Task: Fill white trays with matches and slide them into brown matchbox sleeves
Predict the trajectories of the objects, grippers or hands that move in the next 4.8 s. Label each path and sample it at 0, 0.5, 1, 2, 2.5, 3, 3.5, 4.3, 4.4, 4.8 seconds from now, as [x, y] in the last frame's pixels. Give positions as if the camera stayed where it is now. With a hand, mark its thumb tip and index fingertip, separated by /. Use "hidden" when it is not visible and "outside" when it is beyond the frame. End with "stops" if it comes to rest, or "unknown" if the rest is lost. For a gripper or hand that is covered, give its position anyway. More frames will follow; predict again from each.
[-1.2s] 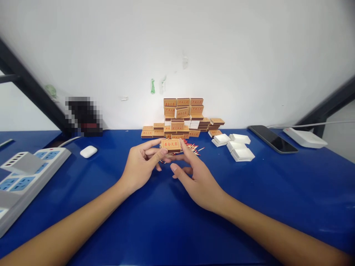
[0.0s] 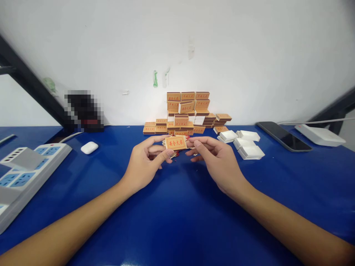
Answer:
brown matchbox: [176, 143] [173, 141] [137, 120] [149, 121] stops
white matchbox tray: [228, 135] [228, 135] [228, 135] [228, 135] [228, 135] [220, 137] stops
left hand: [175, 151]/[169, 137] [175, 149]/[168, 136] [137, 121]/[134, 117] [152, 129]/[147, 124] [157, 141]/[158, 140] [169, 159]/[172, 158] [171, 160]/[173, 160] [145, 134]/[145, 139] [141, 130]/[142, 134] [119, 112]/[122, 115]
right hand: [193, 141]/[188, 141] [187, 158]/[175, 143] [193, 150]/[186, 146] [220, 133]/[217, 132] [222, 133]/[225, 136] [221, 139]/[225, 141] [222, 137]/[224, 140] [223, 137]/[225, 142] [223, 137]/[225, 143] [224, 136]/[228, 139]

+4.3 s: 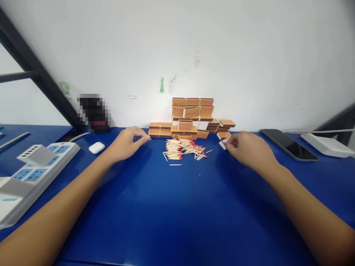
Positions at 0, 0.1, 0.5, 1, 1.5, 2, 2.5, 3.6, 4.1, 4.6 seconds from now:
white matchbox tray: [225, 142] [225, 143] [223, 141] [202, 154] [182, 183] [182, 177] [185, 176] [185, 174] [186, 177] [189, 181]
small bunch of matches: hidden hidden hidden hidden hidden hidden [201, 160] [186, 173] [187, 176] [183, 180]
left hand: [151, 137]/[150, 141] [147, 133]/[147, 137] [128, 115]/[131, 118] [166, 153]/[166, 142] [191, 201]/[179, 175] [183, 194]/[188, 165] [182, 185]/[180, 172] [183, 183]/[178, 173] [184, 186]/[179, 177] [186, 192]/[182, 178]
right hand: [227, 143]/[229, 148] [227, 143]/[229, 149] [227, 142]/[232, 146] [209, 157]/[213, 161] [198, 159]/[201, 167] [207, 154]/[206, 154] [203, 159]/[205, 162] [188, 176]/[188, 179] [187, 176]/[190, 182] [198, 153]/[195, 148]

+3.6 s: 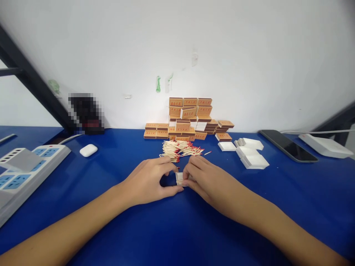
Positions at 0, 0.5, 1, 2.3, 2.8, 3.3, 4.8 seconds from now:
white matchbox tray: [183, 179] [184, 182] [189, 187] [184, 178] [184, 179] [184, 180] [181, 180]
small bunch of matches: [184, 179] [185, 183] [181, 187] [181, 187] hidden hidden hidden
small bunch of matches: hidden hidden hidden [187, 164] [183, 177] [184, 178] hidden
left hand: [181, 188]/[176, 178] [182, 191]/[177, 181] [184, 198]/[180, 183] [182, 188]/[177, 175] [183, 188]/[177, 176] [182, 188]/[176, 178] [178, 188]/[171, 181]
right hand: [186, 180]/[186, 184] [185, 181]/[188, 188] [197, 155]/[194, 151] [188, 166]/[189, 167] [189, 176]/[187, 178] [189, 174]/[191, 180] [181, 179]/[187, 186]

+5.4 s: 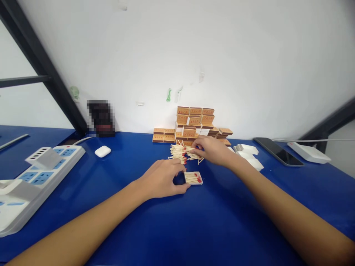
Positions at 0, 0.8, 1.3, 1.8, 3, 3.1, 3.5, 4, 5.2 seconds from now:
small bunch of matches: [191, 149] [195, 167] [193, 175] [192, 175] hidden hidden hidden hidden hidden
right hand: [191, 150]/[194, 151] [196, 166]/[202, 172] [196, 171]/[198, 178] [199, 173]/[201, 179] [200, 157]/[200, 159] [200, 156]/[201, 159] [199, 161]/[200, 164] [195, 172]/[193, 174] [189, 173]/[191, 176]

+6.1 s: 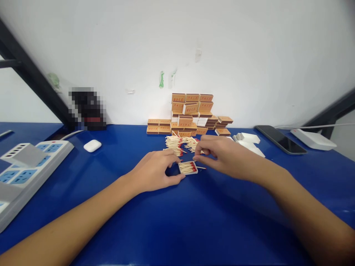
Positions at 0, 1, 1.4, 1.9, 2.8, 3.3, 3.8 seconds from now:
right hand: [196, 158]/[200, 162] [202, 155]/[204, 159] [191, 161]/[194, 167] [207, 151]/[208, 149] [214, 160]/[216, 159] [207, 154]/[209, 155] [191, 166]/[193, 169]

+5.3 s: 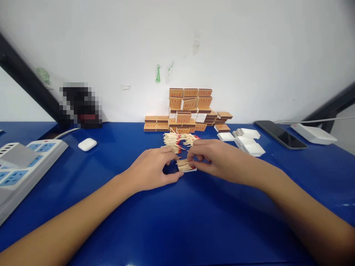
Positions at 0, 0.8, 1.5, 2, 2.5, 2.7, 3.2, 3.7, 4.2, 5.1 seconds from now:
left hand: [182, 173]/[175, 168] [182, 174]/[177, 167] [182, 173]/[180, 165] [182, 173]/[178, 166] [182, 173]/[175, 168] [182, 173]/[176, 168] [182, 173]/[176, 168] [181, 172]/[177, 166] [182, 171]/[179, 163] [182, 172]/[181, 161]
right hand: [192, 163]/[193, 167] [190, 161]/[191, 167] [185, 160]/[186, 164] [190, 157]/[191, 163] [185, 166]/[187, 170] [187, 164]/[189, 168] [190, 165]/[190, 168] [231, 127]/[234, 130] [235, 134]/[243, 134] [196, 151]/[198, 152]

